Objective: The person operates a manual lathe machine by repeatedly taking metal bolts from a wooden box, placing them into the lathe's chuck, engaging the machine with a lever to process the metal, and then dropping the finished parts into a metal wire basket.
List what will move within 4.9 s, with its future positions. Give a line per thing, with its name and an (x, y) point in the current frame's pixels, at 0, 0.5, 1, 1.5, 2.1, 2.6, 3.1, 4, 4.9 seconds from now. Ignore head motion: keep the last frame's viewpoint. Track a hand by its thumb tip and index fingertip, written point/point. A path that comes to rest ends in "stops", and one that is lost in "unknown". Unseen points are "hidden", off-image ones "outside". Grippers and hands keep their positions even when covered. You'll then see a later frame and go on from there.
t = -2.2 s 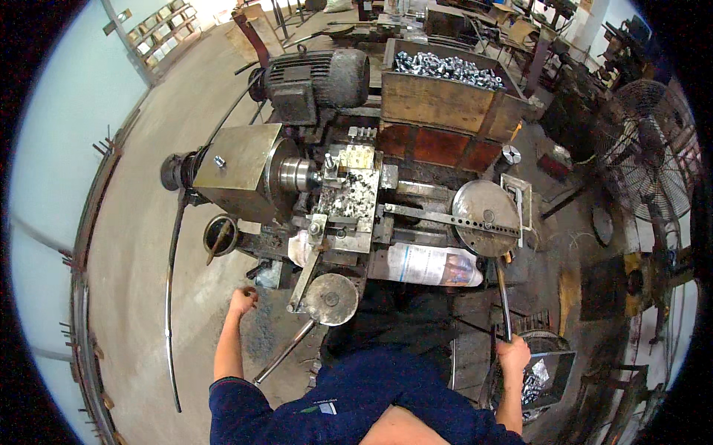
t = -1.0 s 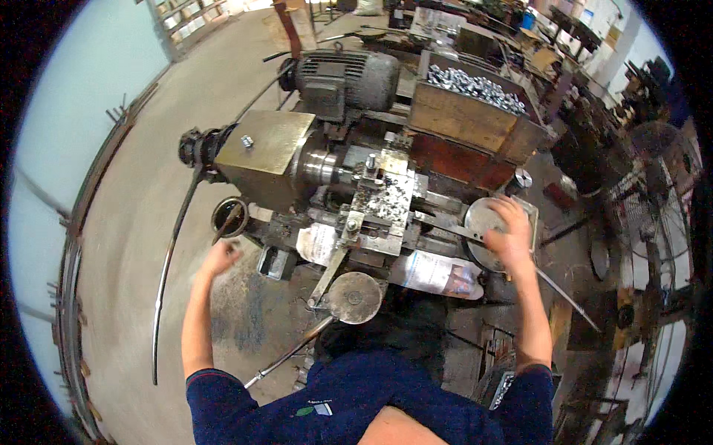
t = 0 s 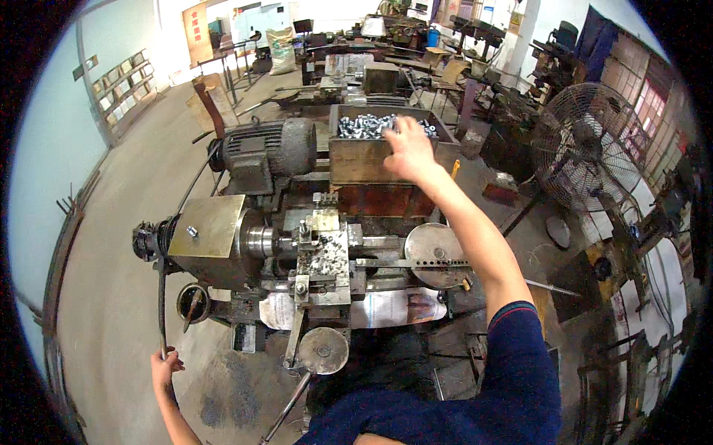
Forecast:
long bent chuck clamping lever: (162, 328) (153, 334) (165, 306) (158, 323) (172, 372) (172, 372) (171, 369) (148, 360) (148, 360)
steel feed lever on round disc: (546, 286) (546, 286) (546, 286) (546, 286) (546, 286) (546, 286) (546, 286) (546, 286) (504, 317)
small shiny metal bolt: hidden hidden hidden hidden (344, 313) (286, 308) (281, 238) stops
left hand: (175, 352)/(173, 350) (166, 349)/(168, 347) (180, 351)/(181, 343) (175, 356)/(164, 351) (332, 309)/(349, 323) (288, 313)/(288, 318) (174, 366)/(163, 354) (186, 336)/(178, 330) (217, 358)/(212, 353)
right hand: (391, 158)/(390, 136) (502, 256)/(506, 241) (511, 372)/(511, 373) (528, 363)/(529, 362) (367, 341)/(346, 318) (318, 337)/(297, 320) (290, 257)/(290, 247) (330, 249)/(324, 237) (504, 332)/(513, 324)

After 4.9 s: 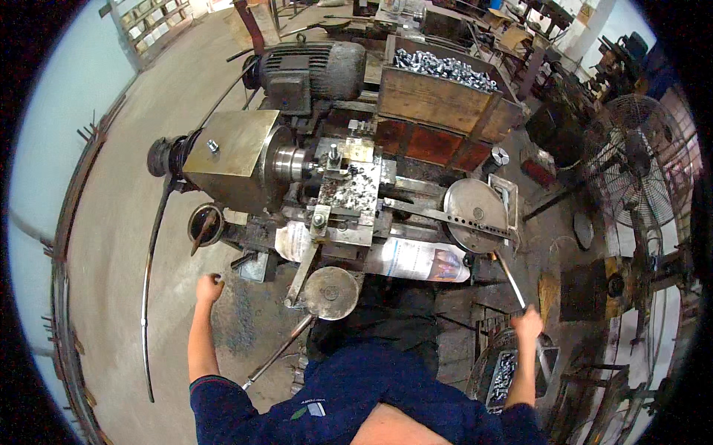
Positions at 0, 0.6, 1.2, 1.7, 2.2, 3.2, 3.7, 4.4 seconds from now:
long bent chuck clamping lever: (147, 280) (147, 280) (147, 280) (156, 264) (169, 276) (164, 243) (164, 234) (169, 264)
steel feed lever on round disc: (521, 303) (502, 301) (547, 273) stops
left hand: (222, 283)/(219, 277) (234, 268)/(227, 257) (255, 268)/(245, 262) (156, 237)/(154, 231) (185, 282)/(177, 288) (172, 270)/(175, 271) (173, 255)/(174, 256) (178, 268)/(180, 271)
right hand: (517, 318)/(528, 312) (501, 327)/(506, 327) (540, 277)/(553, 267) (398, 198)/(391, 170) (317, 188)/(319, 176) (544, 331)/(547, 328) (506, 359)/(507, 361) (542, 353)/(543, 349)

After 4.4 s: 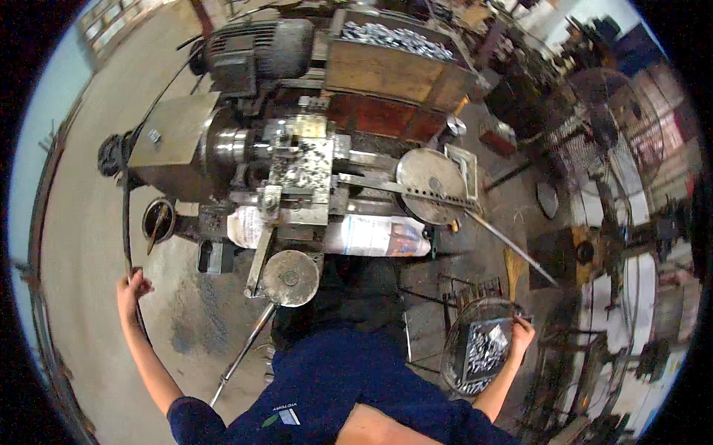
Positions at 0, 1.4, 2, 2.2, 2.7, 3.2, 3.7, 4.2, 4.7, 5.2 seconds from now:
long bent chuck clamping lever: (129, 267) (100, 283) (113, 294) (113, 294) (113, 294) (113, 294) (113, 294) (113, 294) (119, 286) (131, 269)
steel feed lever on round disc: (513, 245) (513, 245) (513, 245) (511, 244) (473, 276) (465, 276) (513, 241) (513, 250) (522, 254) (522, 254)
small shiny metal bolt: (518, 319) (266, 141) (263, 147) (263, 147) (263, 147) (263, 147) (263, 147) (263, 147) (253, 147) (352, 51)
left hand: (138, 270)/(141, 273) (102, 294)/(101, 292) (206, 268)/(203, 257) (192, 260)/(193, 254) (192, 294)/(189, 287) (185, 266)/(183, 254) (218, 253)/(208, 258) (203, 267)/(198, 262) (134, 284)/(121, 288) (147, 273)/(146, 269)
right hand: (516, 321)/(516, 317) (259, 161)/(260, 152) (459, 207)/(456, 194) (497, 234)/(501, 220) (471, 308)/(482, 302) (467, 304)/(474, 303) (510, 243)/(516, 242) (469, 219)/(473, 199) (261, 169)/(260, 159) (353, 86)/(350, 65)

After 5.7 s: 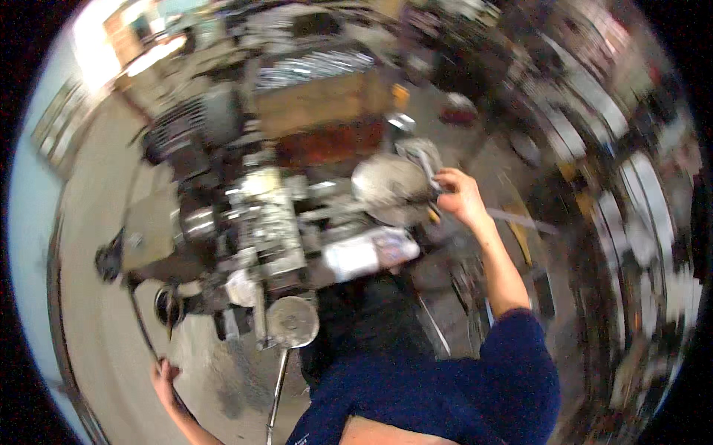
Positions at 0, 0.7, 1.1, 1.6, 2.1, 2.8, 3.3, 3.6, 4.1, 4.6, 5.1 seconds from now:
long bent chuck clamping lever: (154, 354) (140, 346) (141, 348) (140, 346) (168, 384) (168, 384) (162, 393) (167, 384) (164, 381) (137, 389) (145, 386)
small shiny metal bolt: hidden hidden hidden (504, 295) (420, 241) (264, 265) (221, 215) (225, 214) (231, 216) (218, 218) (223, 221)
left hand: (164, 361)/(163, 358) (156, 356)/(158, 357) (155, 357)/(158, 358) (152, 355)/(155, 356) (240, 282)/(243, 273) (247, 273)/(254, 283) (163, 372)/(151, 362) (185, 387)/(177, 389) (183, 383)/(177, 389) (145, 392)/(142, 391) (231, 340)/(218, 328)
right hand: (443, 197)/(437, 177) (500, 302)/(504, 304) (499, 300)/(500, 299) (503, 303)/(504, 298) (440, 268)/(424, 252) (288, 307)/(265, 286) (230, 237)/(229, 228) (231, 232)/(231, 221) (231, 238)/(232, 227) (215, 233)/(217, 225) (381, 203)/(380, 192)

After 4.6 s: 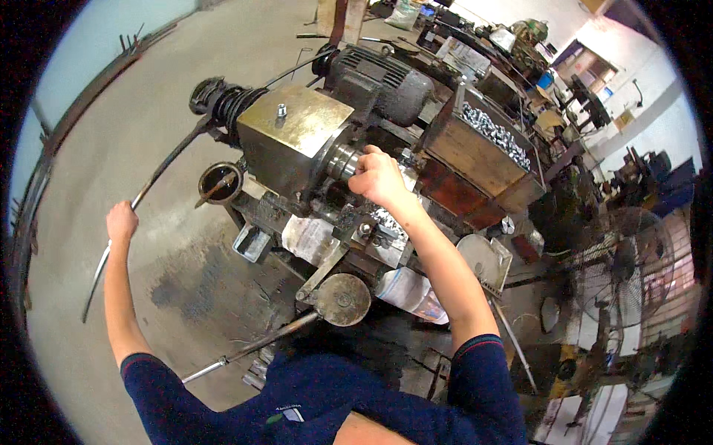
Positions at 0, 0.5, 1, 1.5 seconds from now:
long bent chuck clamping lever: (134, 205) (159, 217) stops
steel feed lever on round disc: (514, 339) (514, 339) (504, 349) (461, 359)
short black control handle: hidden (248, 239) (227, 236) (237, 233)
left hand: (130, 212)/(128, 209) (244, 253)/(243, 234) (224, 245)/(223, 235) (217, 249)/(219, 240)
right hand: (360, 179)/(364, 174) (477, 276)/(482, 268) (499, 359)/(508, 357) (446, 392)/(458, 389)

